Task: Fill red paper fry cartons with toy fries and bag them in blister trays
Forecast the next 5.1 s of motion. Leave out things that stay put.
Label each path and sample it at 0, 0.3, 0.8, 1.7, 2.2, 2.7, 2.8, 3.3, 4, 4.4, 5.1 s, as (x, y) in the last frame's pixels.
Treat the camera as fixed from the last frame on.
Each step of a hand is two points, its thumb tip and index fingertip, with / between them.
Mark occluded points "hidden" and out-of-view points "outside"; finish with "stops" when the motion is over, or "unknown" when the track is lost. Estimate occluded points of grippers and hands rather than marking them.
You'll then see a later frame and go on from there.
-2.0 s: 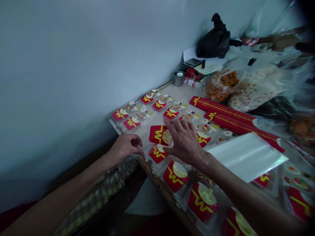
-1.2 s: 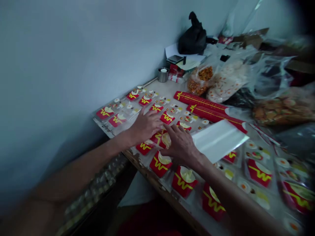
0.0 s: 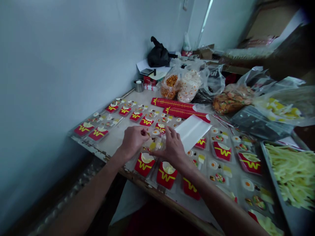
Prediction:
blister tray with red fry carton: (149, 141) (148, 142) (129, 135) (102, 129) stops
blister tray with red fry carton: (130, 149) (130, 149) (130, 149) (130, 149) (130, 149) (129, 147) (128, 146) (131, 133) (142, 130) (149, 137) (155, 152)
clear plastic bag: (149, 142) (149, 142) (131, 136) (103, 129) stops
clear plastic bag: hidden hidden hidden (186, 131) (150, 118) (87, 161) (87, 165) (91, 171) (119, 154) (123, 154) (143, 148)
left hand: (149, 136)/(148, 135) (151, 138)/(151, 138) (128, 148)/(133, 121) (192, 119)/(185, 117) (151, 113)/(148, 114) (93, 155)/(90, 157) (94, 154)/(93, 156) (103, 151)/(99, 154) (127, 146)/(124, 141) (133, 141)/(131, 136) (151, 141)/(158, 134)
right hand: (151, 148)/(160, 131) (156, 140)/(158, 145) (143, 130)/(145, 132) (174, 185)/(171, 186) (151, 103)/(153, 103) (137, 152)/(120, 143) (137, 152)/(118, 144) (134, 143)/(119, 125) (142, 141)/(137, 120) (147, 149)/(142, 129) (149, 161)/(152, 139)

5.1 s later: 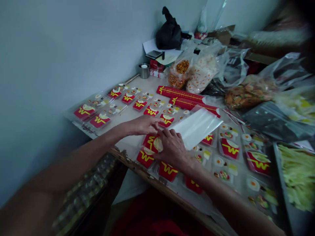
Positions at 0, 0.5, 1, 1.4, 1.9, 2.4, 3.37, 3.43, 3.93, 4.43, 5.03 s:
blister tray with red fry carton: (159, 144) (163, 145) (158, 142) (140, 140) (103, 108) (105, 114) stops
blister tray with red fry carton: (147, 155) (147, 155) (147, 155) (147, 155) (147, 155) (147, 155) (149, 149) (149, 148) (141, 149) (160, 123) (164, 131)
clear plastic bag: (147, 139) (158, 145) (159, 142) (142, 140) (105, 108) (106, 114) stops
clear plastic bag: hidden hidden hidden hidden hidden hidden (117, 129) (109, 139) (98, 154) (105, 162) (127, 153)
left hand: (156, 132)/(163, 125) (150, 140)/(152, 139) (153, 139)/(155, 140) (159, 149)/(157, 138) (114, 118)/(110, 108) (174, 107)/(170, 105) (119, 106)/(117, 108) (110, 113)/(110, 114) (107, 135)/(103, 138) (123, 140)/(117, 141) (142, 134)/(138, 134)
right hand: (152, 153)/(156, 130) (167, 167)/(174, 150) (168, 150)/(169, 146) (158, 143)/(161, 146) (136, 107)/(138, 108) (200, 148)/(199, 147) (160, 156)/(148, 143) (157, 157)/(143, 141) (142, 157)/(118, 139) (154, 134)/(147, 108) (161, 140)/(156, 118)

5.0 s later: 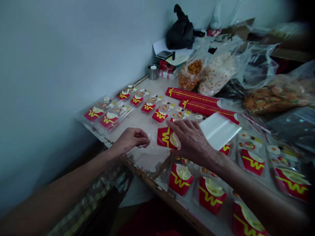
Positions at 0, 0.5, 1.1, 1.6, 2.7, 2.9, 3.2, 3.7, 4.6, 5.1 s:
blister tray with red fry carton: (175, 138) (171, 148) (185, 160) (186, 160) (165, 153) (167, 151) (165, 153) (165, 154) (162, 155) (162, 152)
clear plastic bag: (135, 161) (139, 160) (172, 161) (179, 162) (166, 156) (167, 154) (166, 156) (168, 158) (165, 159) (165, 156)
left hand: (151, 140)/(147, 139) (154, 145)/(155, 142) (172, 161)/(174, 148) (171, 152)/(174, 150) (171, 165)/(162, 146) (169, 161)/(166, 147) (173, 156)/(168, 146) (170, 160)/(170, 158) (169, 162)/(168, 156) (166, 157)/(167, 158)
right hand: (171, 148)/(167, 124) (168, 161)/(158, 137) (188, 179)/(199, 162) (191, 185)/(202, 163) (182, 167)/(188, 164) (184, 166)/(186, 165) (185, 163)/(186, 160) (185, 166)/(184, 161) (173, 160)/(175, 159) (181, 158)/(176, 162)

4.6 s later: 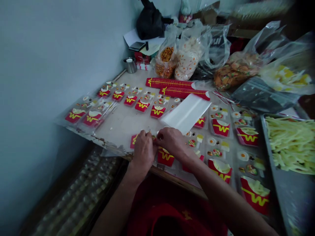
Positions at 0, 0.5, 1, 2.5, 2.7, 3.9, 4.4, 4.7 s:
blister tray with red fry carton: (149, 140) (148, 137) (145, 135) (114, 126) stops
blister tray with red fry carton: (166, 153) (166, 153) (166, 153) (166, 153) (166, 153) (167, 149) (149, 167) (167, 161)
clear plastic bag: (149, 141) (150, 138) (145, 136) (115, 126) hidden hidden (113, 126) (113, 126)
clear plastic bag: hidden hidden hidden hidden hidden hidden (112, 155) (127, 144)
left hand: (153, 143)/(152, 139) (151, 140)/(151, 140) (147, 137)/(146, 136) (117, 130)/(114, 117) unknown
right hand: (157, 140)/(159, 139) (162, 137)/(159, 141) (159, 140)/(162, 130) (127, 106)/(128, 107) (145, 121)/(144, 117) (175, 151)/(153, 144) (153, 168)/(128, 162) (173, 165)/(142, 151)

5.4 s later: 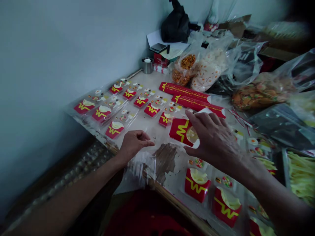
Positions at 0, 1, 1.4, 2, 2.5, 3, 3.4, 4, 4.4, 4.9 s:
blister tray with red fry carton: (192, 134) (189, 141) (190, 156) (188, 166) (186, 162) (185, 170) (188, 171) (181, 166) (171, 152) (153, 159)
clear plastic bag: (140, 164) (157, 160) (147, 167) (145, 169) (141, 174) (135, 178) (144, 173) (162, 162) (164, 154) (153, 158)
left hand: (156, 144)/(149, 142) (166, 147)/(163, 134) (165, 150)/(165, 138) (161, 162)/(165, 149) (160, 164)/(162, 152) (158, 172)/(162, 161) (154, 176)/(159, 170) (180, 154)/(188, 143) (163, 157)/(169, 144) (147, 151)/(155, 146)
right hand: (183, 141)/(184, 110) (184, 145)/(185, 120) (189, 166)/(178, 140) (187, 177)/(178, 148) (185, 176)/(184, 145) (184, 187)/(174, 154) (188, 183)/(175, 155) (178, 175)/(180, 143) (167, 157)/(178, 141) (156, 169)/(165, 150)

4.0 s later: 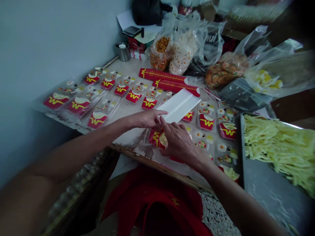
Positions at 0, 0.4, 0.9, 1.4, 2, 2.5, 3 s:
blister tray with red fry carton: (164, 140) (155, 131) (138, 141) (138, 135) (142, 134) (144, 134) (135, 130)
clear plastic bag: (147, 138) (148, 133) (138, 139) (137, 135) (141, 134) (144, 134) (138, 133)
left hand: (160, 128)/(167, 118) (148, 135)/(152, 123) (133, 134)/(140, 128) (133, 131)/(136, 125) (133, 131)/(135, 126) (139, 133)/(141, 134) (139, 132)/(141, 131)
right hand: (162, 146)/(160, 119) (151, 134)/(160, 119) (142, 146)/(149, 128) (141, 156)/(148, 132) (147, 152)/(154, 133) (148, 152)/(158, 128) (145, 142)/(156, 123)

